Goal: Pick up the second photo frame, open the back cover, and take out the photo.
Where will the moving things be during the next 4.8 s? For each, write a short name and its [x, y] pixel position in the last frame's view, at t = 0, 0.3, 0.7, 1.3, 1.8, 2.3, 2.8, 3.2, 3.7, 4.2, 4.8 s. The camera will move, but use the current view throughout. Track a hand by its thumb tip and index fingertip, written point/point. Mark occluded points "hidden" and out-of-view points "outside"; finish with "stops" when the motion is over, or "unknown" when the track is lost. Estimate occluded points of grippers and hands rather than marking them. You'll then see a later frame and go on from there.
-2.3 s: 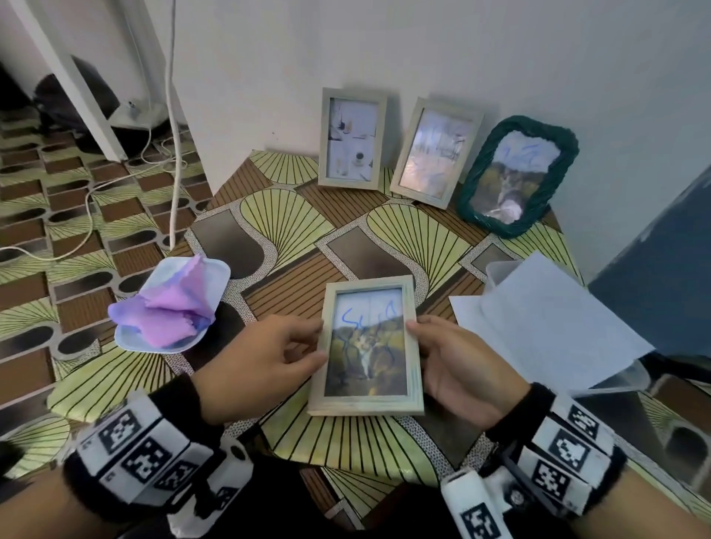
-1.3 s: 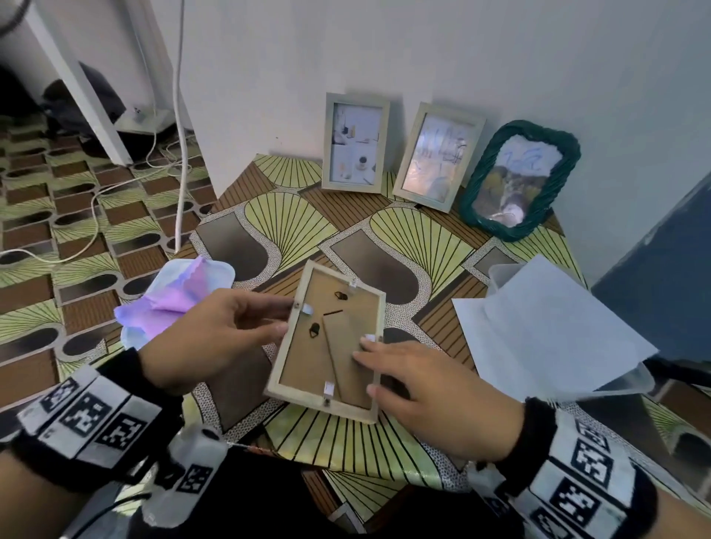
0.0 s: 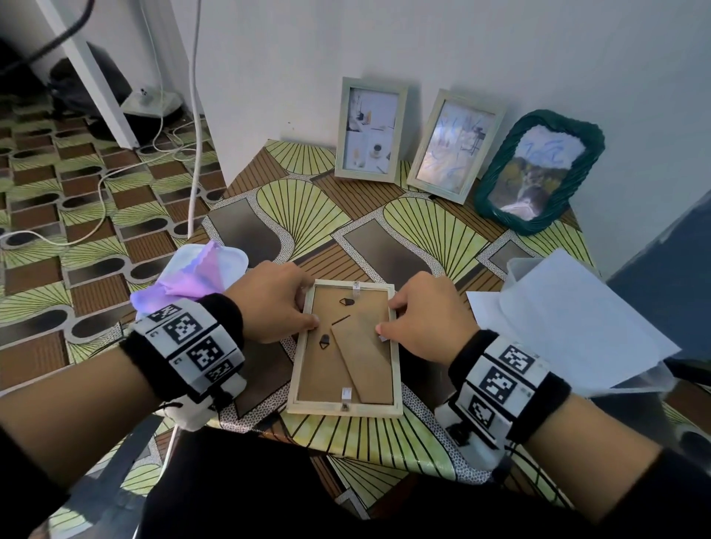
light wooden photo frame: [347, 348] [346, 348] [347, 347] [348, 348] [369, 355] [378, 353] [377, 351] [377, 353] [379, 356] [356, 351] [365, 344]
brown back cover with stand: [347, 346] [346, 345] [347, 344] [348, 345] [368, 353] [377, 352] [376, 348] [376, 349] [378, 354] [356, 348] [368, 343]
left hand: [321, 317]/[307, 307] [310, 311]/[303, 307] [321, 316]/[312, 308] [272, 468]/[296, 410] [311, 371]/[309, 303] [327, 350]/[315, 296] [322, 335]/[304, 327] [315, 328]/[315, 305] [334, 331]/[338, 305] [304, 350]/[300, 361] [352, 349]/[383, 301]
right hand: [376, 325]/[393, 323] [386, 333]/[402, 330] [382, 332]/[385, 320] [365, 312]/[355, 282] [419, 363]/[428, 357] [429, 343]/[461, 356] [429, 327]/[457, 340] [426, 328]/[453, 338] [427, 392]/[487, 396] [422, 333]/[414, 301] [413, 356]/[396, 312]

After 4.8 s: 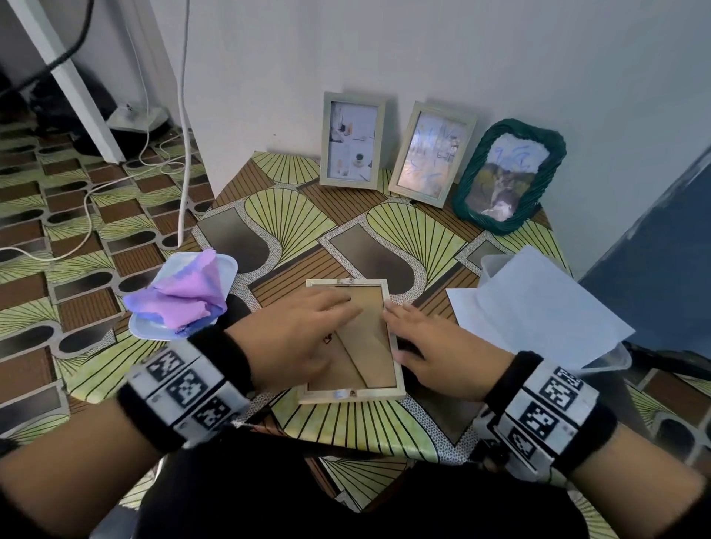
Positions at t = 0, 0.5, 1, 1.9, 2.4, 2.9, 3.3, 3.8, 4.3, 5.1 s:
brown back cover with stand: [353, 339] [365, 339] [363, 331] [340, 298] [247, 347] [264, 351] [293, 346] stops
cat photo with white back: hidden hidden hidden [356, 353] [356, 353] [356, 353] [363, 341] [363, 336] stops
left hand: [338, 344]/[366, 298] [355, 340]/[371, 318] [356, 313]/[381, 296] [327, 281]/[355, 264] [244, 340]/[285, 306] [298, 317]/[312, 308] [341, 305]/[333, 295] [345, 297]/[328, 300] [342, 295]/[316, 304] [337, 292]/[323, 305]
right hand: [396, 349]/[379, 309] [400, 360]/[387, 309] [399, 359]/[383, 311] [393, 360]/[382, 310] [392, 367]/[390, 309] [395, 326]/[400, 324] [381, 310]/[390, 301] [377, 300]/[391, 300] [377, 303]/[391, 299] [376, 298]/[389, 294]

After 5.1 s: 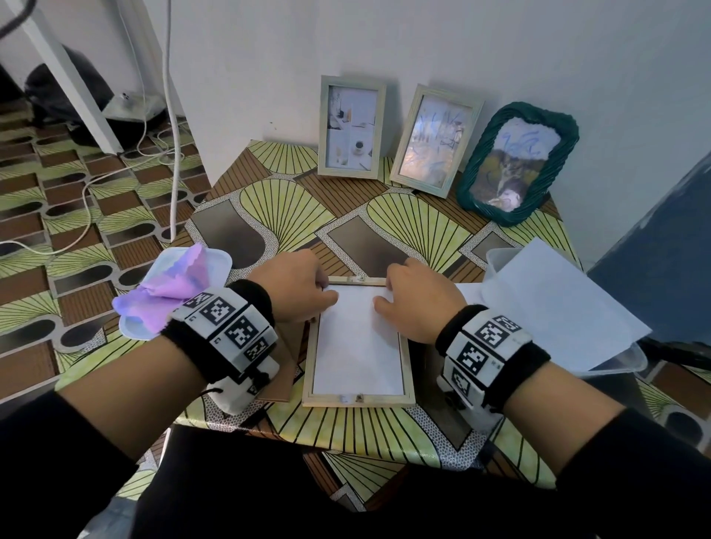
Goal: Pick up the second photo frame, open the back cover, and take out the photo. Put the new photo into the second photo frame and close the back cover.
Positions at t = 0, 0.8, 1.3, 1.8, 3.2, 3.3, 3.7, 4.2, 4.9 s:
light wooden photo frame: [359, 341] [359, 342] [360, 342] [361, 342] [362, 342] [363, 341] [357, 337] [393, 319] [393, 319]
cat photo with white back: [359, 340] [359, 341] [360, 341] [360, 341] [360, 339] [360, 338] [357, 288] [425, 273] [487, 335]
left hand: [335, 288]/[321, 302] [338, 305]/[321, 293] [344, 312]/[323, 292] [342, 312]/[323, 291] [339, 317]/[328, 282] [338, 318]/[332, 280] [338, 252]/[339, 239] [396, 227]/[396, 215] [470, 300]/[454, 281]
right hand: [376, 294]/[390, 290] [362, 312]/[387, 288] [364, 311]/[387, 288] [364, 312]/[387, 290] [368, 318]/[376, 284] [371, 320]/[373, 281] [397, 333]/[389, 300] [518, 351]/[522, 304] [550, 341]/[545, 354]

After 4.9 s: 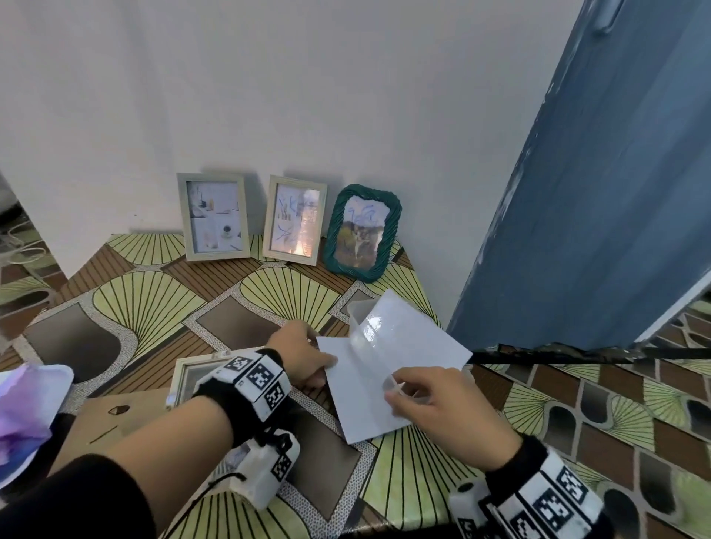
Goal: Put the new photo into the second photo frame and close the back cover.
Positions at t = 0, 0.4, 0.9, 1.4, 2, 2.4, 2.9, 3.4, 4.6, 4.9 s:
light wooden photo frame: [206, 383] [206, 383] [206, 383] [206, 383] [206, 383] [206, 383] [192, 429] [189, 431] [211, 442] [208, 449]
brown back cover with stand: [106, 431] [106, 431] [106, 431] [106, 431] [106, 431] [106, 431] [106, 431] [106, 431] [13, 536] outside
cat photo with white back: [355, 389] [359, 396] [322, 373] stops
furniture photo with white back: [411, 339] [411, 339] [411, 339] [402, 345] [386, 254] [283, 342] [232, 406] [215, 419] [232, 427] [230, 432]
left hand: [335, 360]/[320, 345] [338, 355]/[323, 345] [372, 362]/[350, 311] [372, 365]/[358, 313] [308, 314]/[305, 275] [183, 435]/[190, 369] [160, 499]/[170, 419] [160, 498]/[167, 418] outside/[84, 485] [16, 500]/[69, 424]
right hand: [385, 386]/[388, 398] [371, 409]/[372, 390] [448, 332]/[439, 329] [444, 325]/[445, 330] [445, 252]/[443, 260] [332, 335]/[331, 331] [254, 415]/[252, 390] [225, 450]/[253, 428] [241, 465]/[242, 381] [237, 473]/[241, 386]

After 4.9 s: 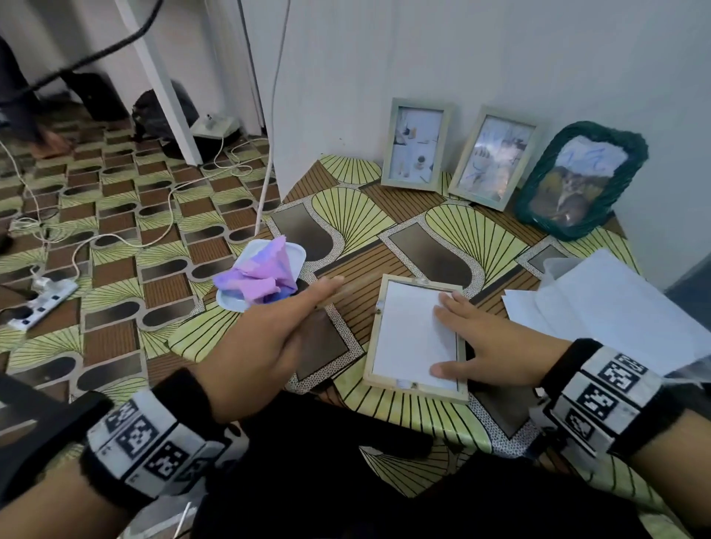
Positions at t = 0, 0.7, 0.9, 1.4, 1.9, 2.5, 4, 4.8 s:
light wooden photo frame: [419, 337] [416, 337] [415, 337] [417, 337] [416, 337] [416, 337] [403, 333] [402, 333]
brown back cover with stand: [322, 300] [420, 331] [420, 335] [419, 336] [418, 335] [418, 335] [404, 332] [403, 331]
left hand: [316, 315]/[345, 277] [424, 376]/[449, 333] [430, 382]/[447, 337] [393, 324]/[401, 300] [389, 350]/[388, 290] [390, 351]/[400, 302] [359, 333]/[356, 281] [353, 353]/[349, 294]
right hand: [430, 367]/[432, 300] [462, 353]/[449, 309] [466, 355]/[450, 311] [462, 340]/[460, 338] [458, 340]/[453, 326] [443, 333]/[455, 326] [471, 348]/[475, 352] [454, 344]/[442, 329]

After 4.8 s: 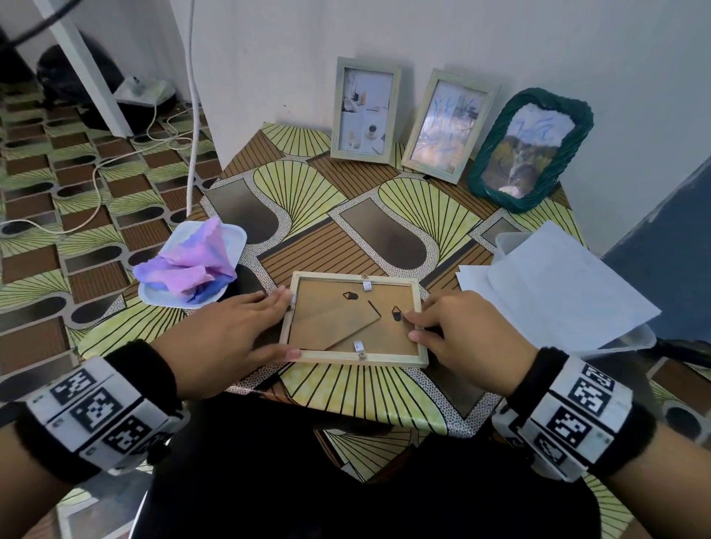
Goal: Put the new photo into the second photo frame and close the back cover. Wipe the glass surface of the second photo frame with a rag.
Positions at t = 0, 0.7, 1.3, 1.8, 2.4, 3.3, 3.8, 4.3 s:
light wooden photo frame: [354, 318] [355, 320] [357, 319] [367, 291] [357, 287] [339, 315] stops
brown back cover with stand: [354, 317] [355, 318] [357, 318] [367, 285] hidden hidden hidden hidden
furniture photo with white back: hidden hidden hidden hidden [357, 286] [340, 313] stops
purple-pink rag: [188, 262] [188, 262] [188, 262] [188, 262] [188, 262] [207, 255] [184, 273] [189, 272]
left hand: [299, 346]/[295, 279] [302, 348]/[313, 296] [331, 363]/[341, 293] [311, 310]/[329, 277] [304, 291]/[320, 244] [210, 272]/[243, 230] [215, 315]/[198, 286] [212, 299]/[203, 289]
right hand: [408, 327]/[395, 311] [406, 326]/[396, 315] [399, 293]/[399, 277] [436, 226]/[416, 263] [418, 253]/[401, 236] [366, 335]/[371, 281] [368, 334]/[378, 277] [370, 331]/[374, 282]

